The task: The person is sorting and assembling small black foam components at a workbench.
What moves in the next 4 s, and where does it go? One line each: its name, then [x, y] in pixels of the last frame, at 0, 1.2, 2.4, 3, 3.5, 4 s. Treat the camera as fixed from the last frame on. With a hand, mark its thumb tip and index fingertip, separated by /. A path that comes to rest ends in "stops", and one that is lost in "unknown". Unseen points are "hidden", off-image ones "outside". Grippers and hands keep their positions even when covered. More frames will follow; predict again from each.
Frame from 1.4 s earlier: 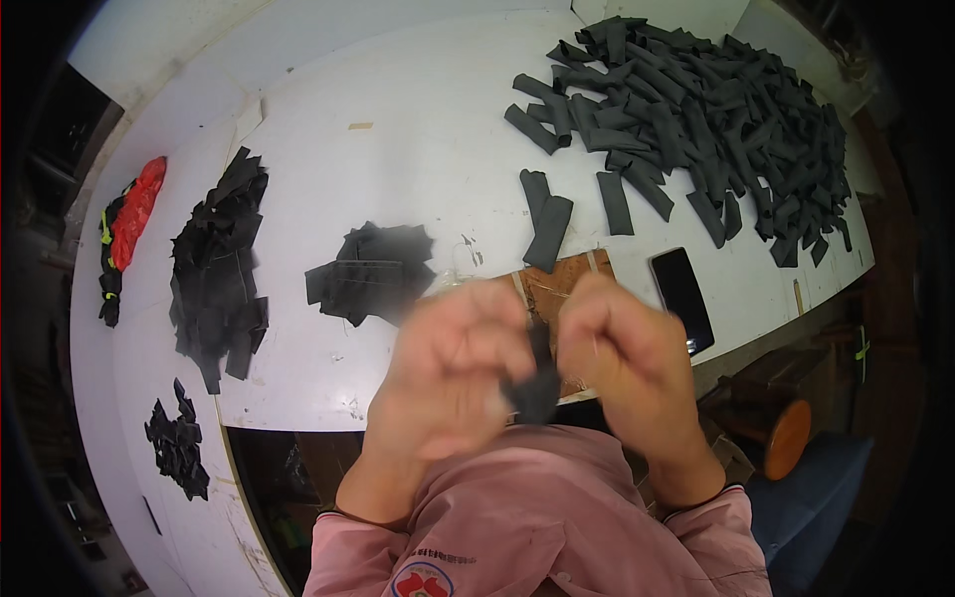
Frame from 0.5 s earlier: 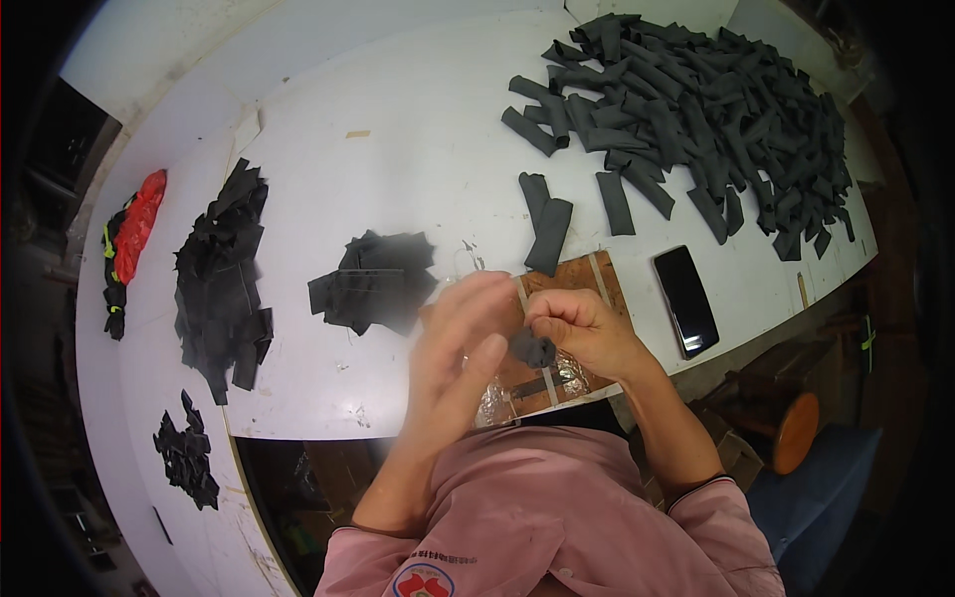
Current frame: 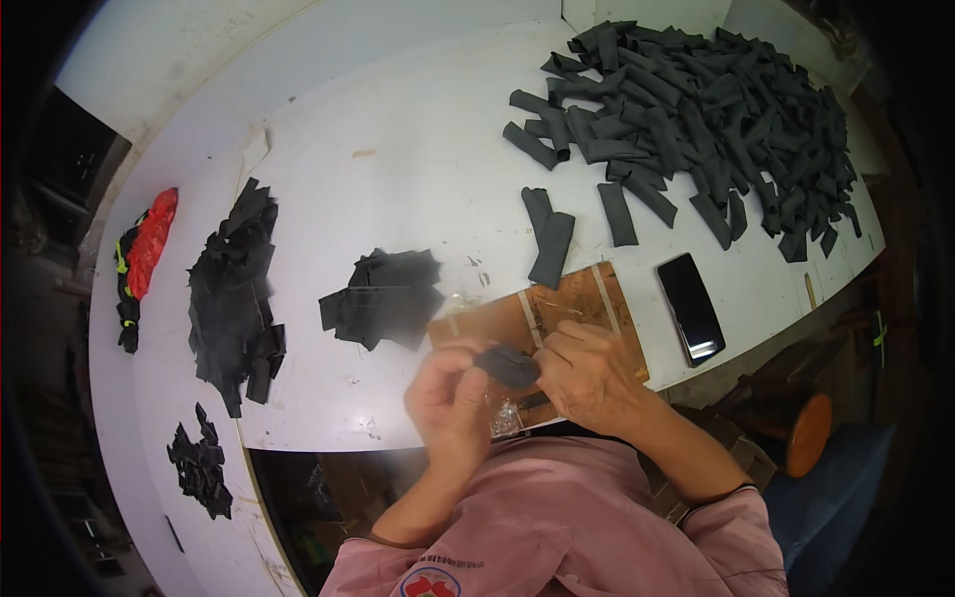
black fabric sleeve: [507, 366] [542, 361] [531, 361] [536, 370] [512, 361] [660, 136]
left hand: [478, 370]/[474, 367] [548, 365]/[545, 362] [522, 370]/[525, 344] [535, 374]/[539, 354] [499, 366]/[496, 348] [374, 270]/[359, 254]
right hand: [540, 375]/[557, 373] [553, 363]/[547, 353] [542, 367]/[540, 359] [538, 376]/[535, 356] [524, 381]/[546, 368] [626, 209]/[600, 230]

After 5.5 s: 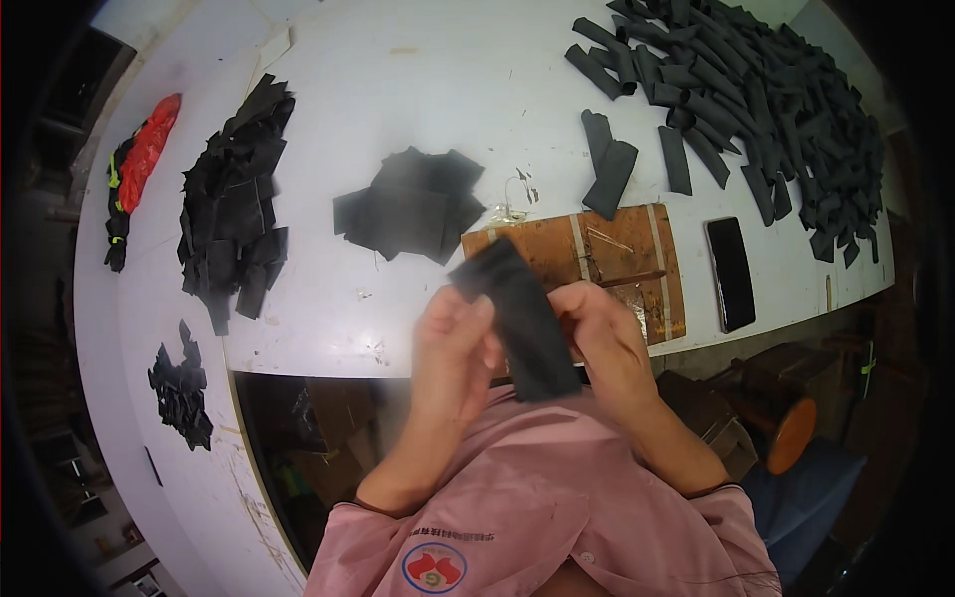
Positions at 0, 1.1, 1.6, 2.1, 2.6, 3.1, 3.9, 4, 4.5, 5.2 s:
black fabric sleeve: [521, 319] [542, 328] [550, 320] [527, 301] [538, 301] [538, 384] [589, 301] [593, 288] [588, 285] [613, 295]
left hand: [487, 304]/[488, 288] [520, 318]/[510, 302] [535, 336]/[530, 330] [518, 335]/[520, 329] [515, 319]/[502, 286] [551, 367]/[556, 329] [555, 280]/[586, 257] [566, 271]/[575, 231] [568, 290]/[559, 278] [637, 304]/[639, 280]
right hand: [563, 318]/[545, 325] [550, 336]/[559, 335] [558, 340]/[572, 334] [548, 342]/[559, 340] [535, 335]/[531, 353] [565, 338]/[557, 355] [604, 266]/[606, 286] [603, 260]/[606, 279] [591, 314]/[616, 287] [596, 301]/[605, 283]

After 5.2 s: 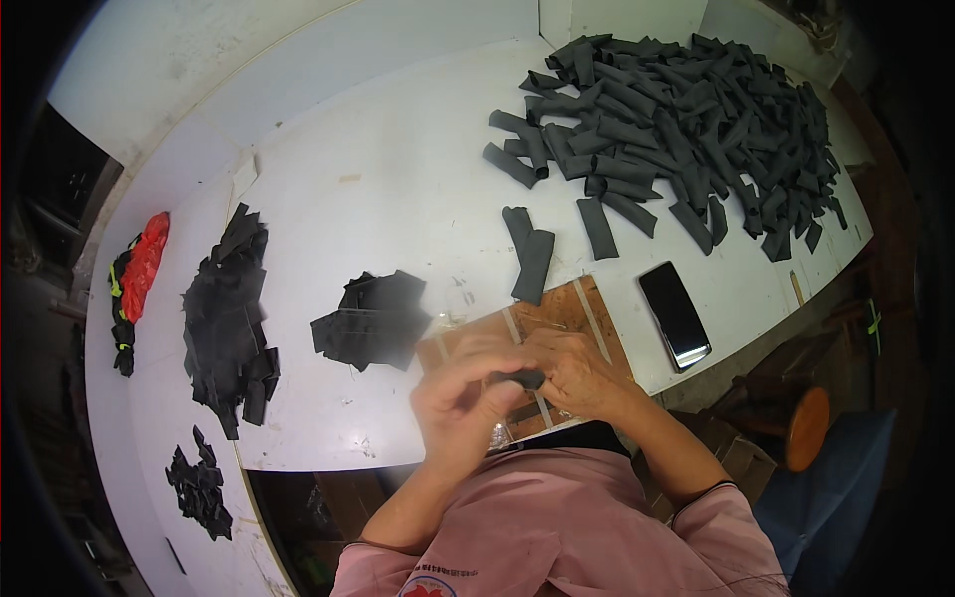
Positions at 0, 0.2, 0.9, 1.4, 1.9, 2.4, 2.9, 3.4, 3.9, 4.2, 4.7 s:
black fabric sleeve: [518, 379] [482, 379] [655, 132] hidden hidden hidden hidden hidden hidden hidden hidden
black fabric sleeve: hidden hidden hidden [400, 339] [426, 307] [440, 384] [462, 393] [464, 416] [455, 411] [458, 404] [481, 412]
left hand: [525, 386]/[519, 368] [433, 385]/[444, 369] [406, 338]/[385, 324] [376, 347]/[369, 349] [407, 334]/[384, 315] [421, 383]/[412, 378] [432, 417]/[432, 414] [436, 416]/[439, 420] [446, 417]/[445, 415] [454, 426]/[450, 420] [468, 433]/[467, 420]
right hand: [516, 383]/[521, 366] [511, 386]/[529, 370] [617, 217]/[579, 244] [457, 425]/[469, 433] [441, 373]/[445, 387] [440, 416]/[444, 399] [462, 406]/[471, 396] [487, 427]/[483, 420] [462, 439]/[472, 420] [478, 427]/[475, 413] [485, 432]/[484, 439]

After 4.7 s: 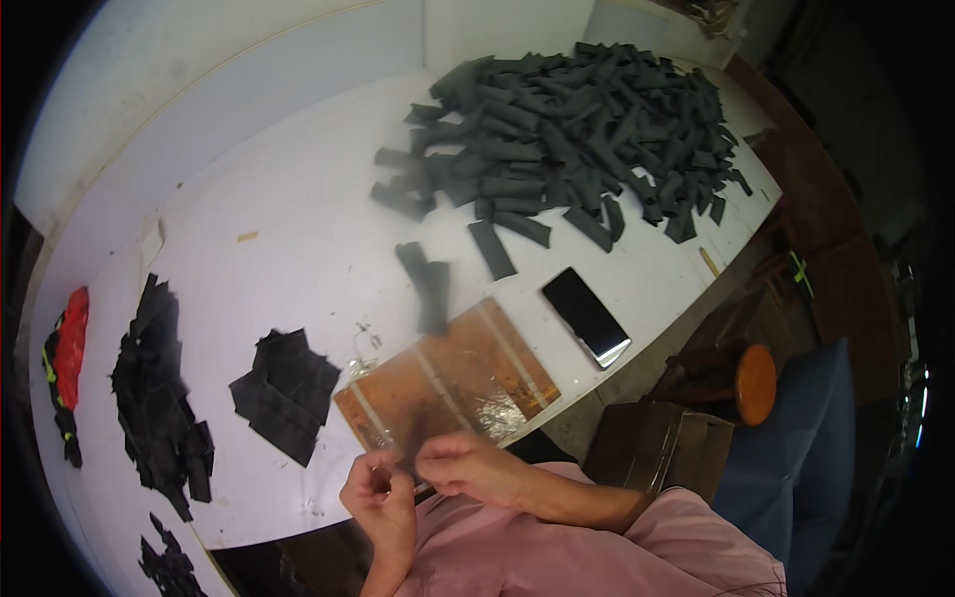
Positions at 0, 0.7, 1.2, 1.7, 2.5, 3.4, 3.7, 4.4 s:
black fabric sleeve: [410, 452] [444, 467] [429, 511] [428, 414] [444, 416] [406, 420] [445, 410] [445, 419]
left hand: [403, 475]/[399, 463] [434, 478]/[425, 469] [405, 485]/[403, 421] [400, 416]/[392, 375] [466, 428]/[453, 412] [381, 438]/[375, 404] [446, 424]/[442, 403] [419, 433]/[409, 415]
right hand: [419, 471]/[420, 478] [450, 465]/[454, 460] [426, 440]/[437, 448] [426, 384]/[437, 400] [443, 421]/[451, 413] [431, 433]/[449, 413] [439, 423]/[442, 406] [443, 439]/[454, 413]

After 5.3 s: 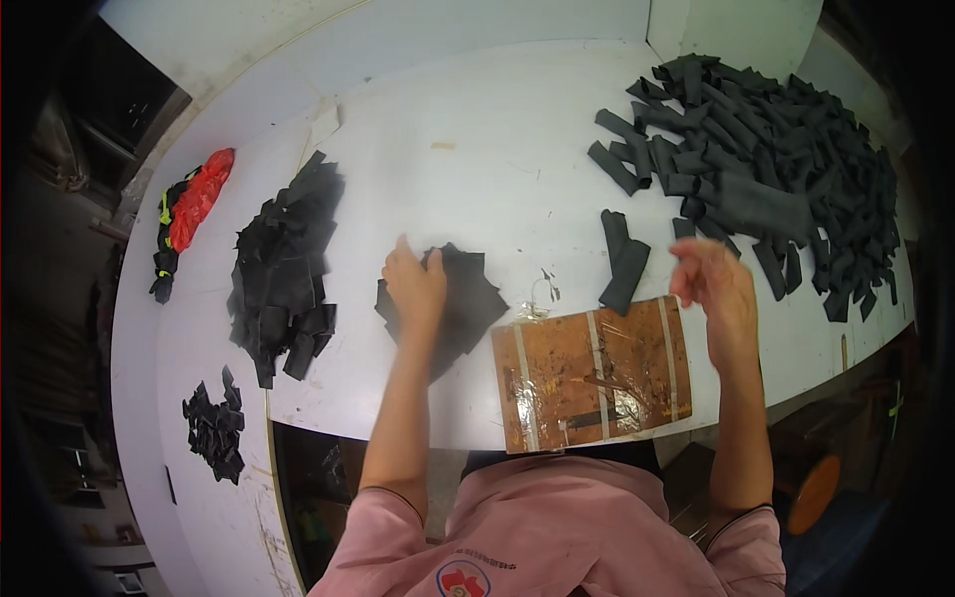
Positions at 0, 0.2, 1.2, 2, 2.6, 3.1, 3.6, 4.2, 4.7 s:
black fabric sleeve: hidden hidden [534, 413] [534, 427] [505, 393] [523, 374] [559, 467] [607, 412] [594, 377]
left hand: [430, 257]/[419, 251] [421, 256]/[414, 251] [494, 428]/[502, 423] [507, 418]/[511, 415] [531, 422]/[524, 417] [534, 422]/[529, 392] [545, 475]/[569, 430] [589, 434]/[598, 417] [551, 353]/[595, 323]
right hand: [712, 257]/[667, 279] [605, 412]/[603, 421] [557, 424]/[549, 407] [559, 432]/[554, 422] [547, 423]/[550, 410] [552, 422]/[552, 415] [579, 438]/[576, 446] [616, 426]/[632, 419] [620, 352]/[620, 373]

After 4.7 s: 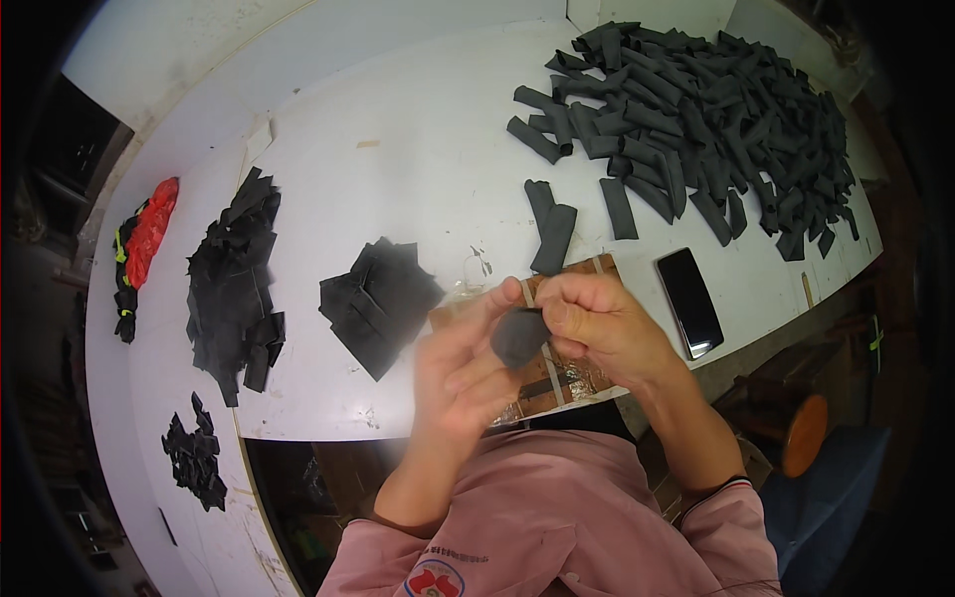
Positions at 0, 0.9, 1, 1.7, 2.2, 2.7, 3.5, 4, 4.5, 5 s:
black fabric sleeve: [519, 337] [533, 358] [531, 355] [540, 353] [538, 351] [543, 354] [694, 197] hidden hidden hidden
black fabric sleeve: hidden hidden hidden hidden hidden hidden hidden [377, 258] [444, 316] [462, 314]
left hand: [470, 318]/[513, 282] [521, 357]/[515, 321] [515, 355]/[512, 320] [534, 349]/[525, 340] [550, 360]/[551, 332] [549, 354]/[557, 335] [388, 275]/[382, 262] [353, 243]/[347, 241] [428, 379]/[427, 375] [430, 379]/[426, 360]
right hand: [542, 308]/[548, 331] [534, 330]/[541, 344] [534, 329]/[540, 345] [537, 374]/[547, 335] [546, 371]/[550, 349] [539, 362]/[545, 346] [656, 235]/[607, 279] [503, 415]/[511, 416] [443, 316]/[427, 321] [449, 324]/[444, 332]

